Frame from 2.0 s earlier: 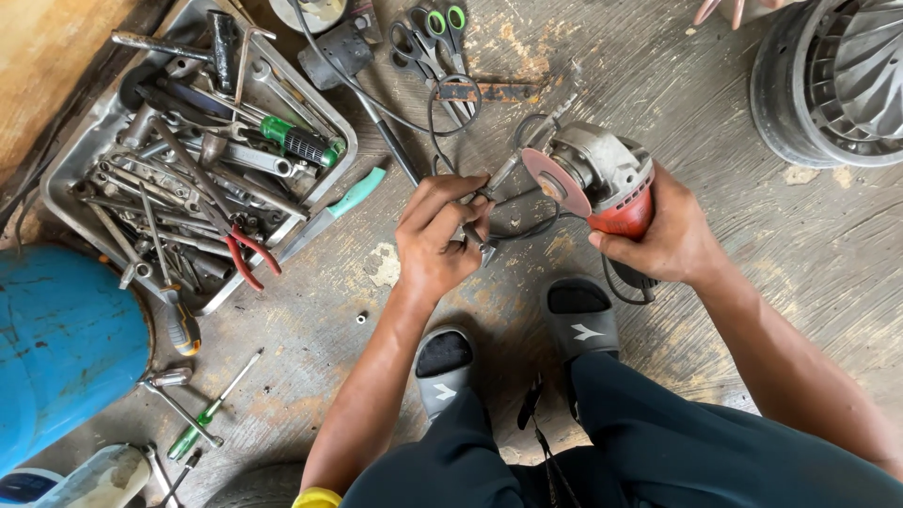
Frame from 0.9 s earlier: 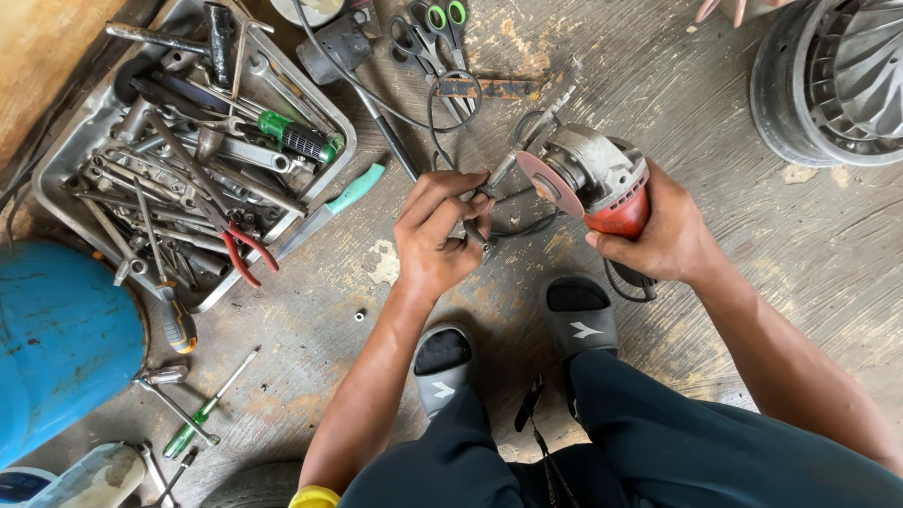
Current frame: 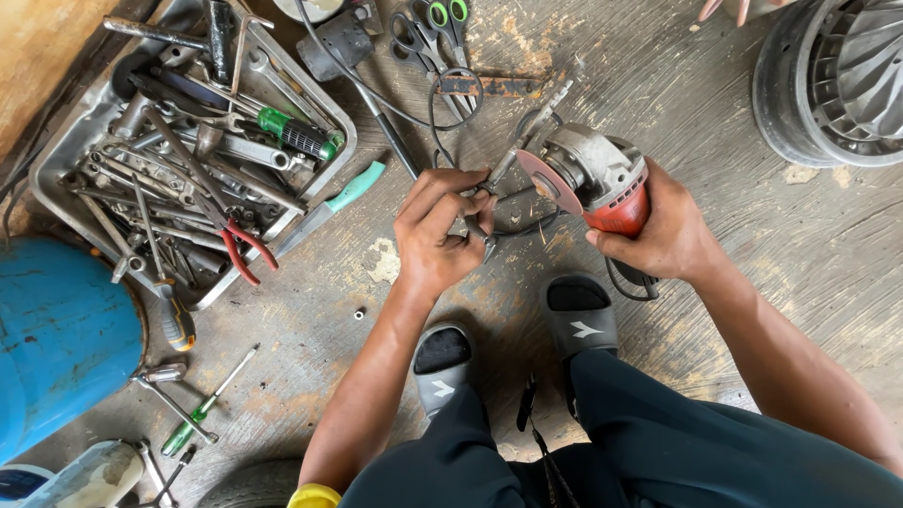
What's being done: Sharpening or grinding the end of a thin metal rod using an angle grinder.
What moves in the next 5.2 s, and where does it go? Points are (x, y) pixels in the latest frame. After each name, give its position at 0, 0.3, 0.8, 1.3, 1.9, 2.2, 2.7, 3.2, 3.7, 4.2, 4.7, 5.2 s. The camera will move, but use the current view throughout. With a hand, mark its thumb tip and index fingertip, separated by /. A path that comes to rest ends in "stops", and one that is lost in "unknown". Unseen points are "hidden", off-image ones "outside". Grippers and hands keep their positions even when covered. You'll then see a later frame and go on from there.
red and silver angle grinder: (608, 186) (609, 186) (607, 184) (603, 183) (603, 176) (626, 174) (617, 182) (596, 184) stops
thin metal rod with bent lever end: (508, 159) (509, 161) (510, 162) (507, 170) (509, 179) (501, 163) (493, 155) stops
left hand: (488, 189)/(478, 211) (491, 191)/(481, 213) (491, 191)/(485, 216) (494, 195)/(486, 219) (502, 199)/(496, 219) (479, 194)/(473, 214) (475, 194)/(456, 199) (467, 193)/(454, 190) stops
right hand: (590, 243)/(614, 184) (590, 241)/(614, 182) (588, 238)/(614, 178) (582, 236)/(607, 180) (582, 229)/(605, 173) (611, 228)/(627, 178) (598, 235)/(622, 182) (570, 242)/(597, 184) stops

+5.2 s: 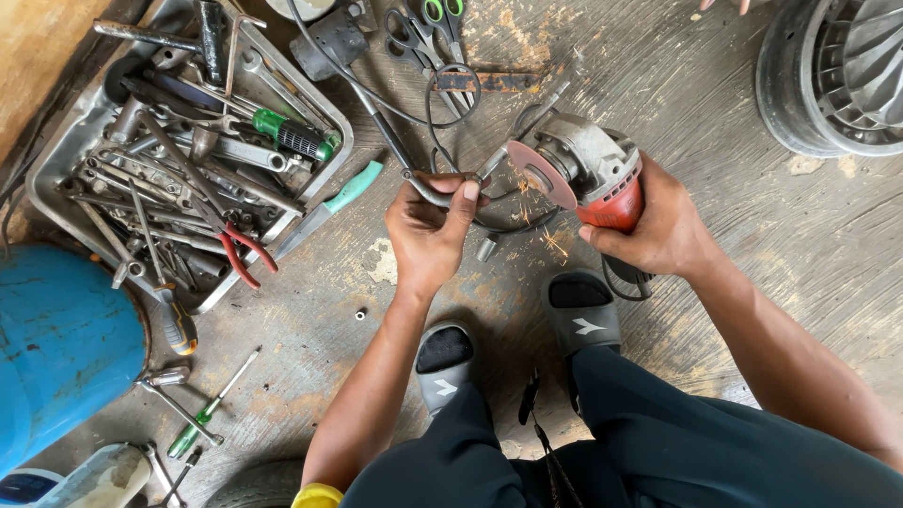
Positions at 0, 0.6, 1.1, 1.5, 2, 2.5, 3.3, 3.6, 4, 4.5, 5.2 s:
red and silver angle grinder: (601, 182) (599, 179) (595, 177) (593, 176) (594, 173) (596, 171) (599, 169) (600, 168) (629, 176) (606, 187) (602, 180)
left hand: (473, 189)/(462, 187) (465, 184)/(458, 185) (466, 183)/(458, 186) (463, 187)/(456, 188) (466, 191)/(457, 191) (483, 194)/(463, 194) (494, 191)/(477, 199) (495, 193)/(481, 197) (469, 188)/(453, 190) (487, 194)/(472, 201) (493, 196)/(479, 200)
right hand: (579, 237)/(605, 181) (582, 237)/(605, 180) (575, 232)/(598, 175) (576, 233)/(598, 176) (575, 229)/(599, 172) (575, 227)/(600, 168) (580, 225)/(607, 164) (582, 223)/(607, 162) (607, 231)/(631, 174) (581, 241)/(611, 183) (578, 234)/(604, 173)

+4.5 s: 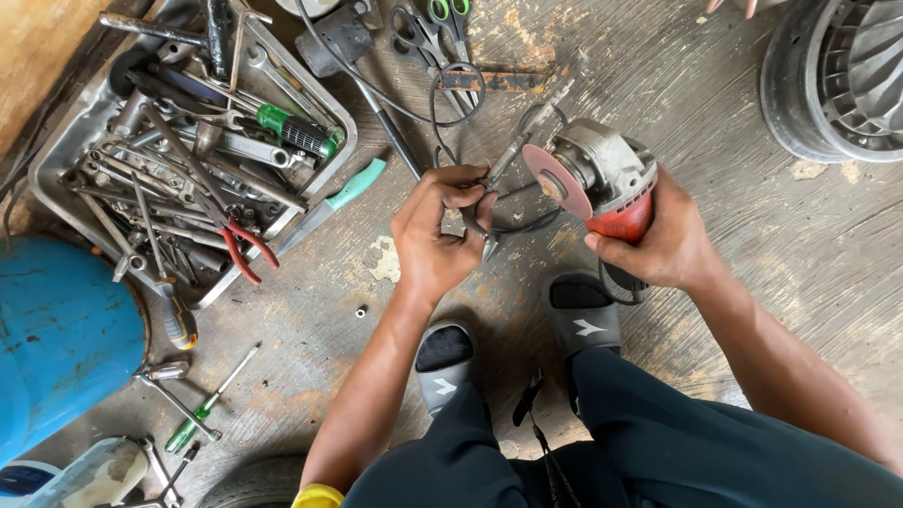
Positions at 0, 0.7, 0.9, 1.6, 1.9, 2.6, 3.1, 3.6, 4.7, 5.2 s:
red and silver angle grinder: (612, 190) (609, 182) (611, 183) (610, 182) (610, 182) (616, 183) (640, 190) (648, 203) (619, 199) (614, 198)
thin metal rod with bent lever end: (506, 158) (508, 156) (511, 157) (510, 159) (509, 160) (517, 165) (522, 168) (502, 166) (517, 161) (513, 165)
left hand: (495, 191)/(479, 197) (500, 192)/(486, 196) (502, 192)/(487, 197) (504, 190)/(487, 196) (504, 191)/(491, 197) (513, 191)/(502, 209) (503, 196)/(496, 215) (482, 196)/(469, 195) (502, 216)/(488, 195) (501, 213)/(488, 194)
right hand: (584, 243)/(617, 187) (581, 235)/(611, 175) (582, 234)/(612, 175) (584, 235)/(614, 172) (585, 235)/(615, 172) (593, 237)/(625, 173) (613, 237)/(641, 184) (625, 250)/(646, 199) (599, 248)/(629, 187) (593, 247)/(624, 185)

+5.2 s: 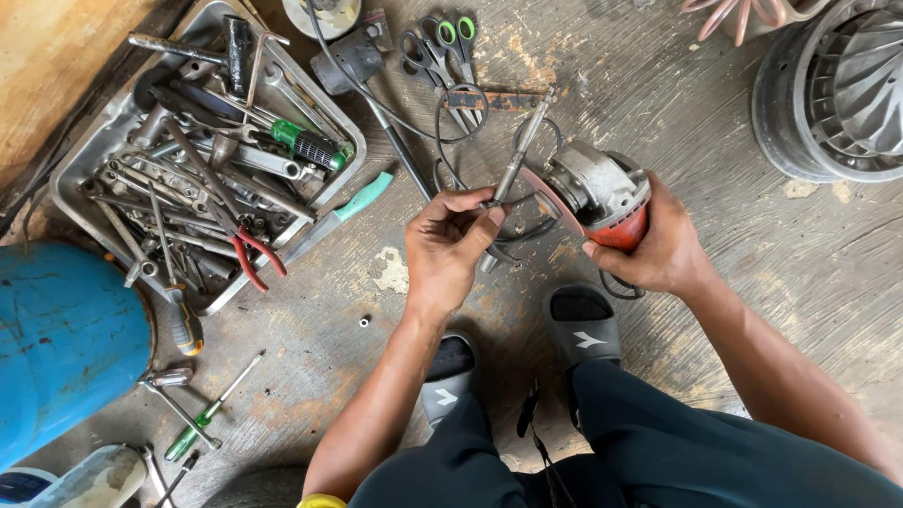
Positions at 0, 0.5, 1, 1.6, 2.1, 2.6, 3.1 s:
red and silver angle grinder: (608, 205) (605, 202) (603, 204) (603, 203) (602, 202) (611, 208) (635, 205)
left hand: (498, 216)/(486, 198) (497, 214)/(486, 201) (495, 217)/(484, 201) (494, 217)/(482, 203) (501, 217)/(488, 201) (504, 225)/(495, 207) (500, 234)/(483, 220)
right hand: (587, 251)/(618, 192) (588, 250)/(616, 190) (589, 251)/(616, 189) (586, 254)/(613, 192) (586, 253)/(614, 191) (585, 252)/(616, 195) (613, 248)/(634, 200)

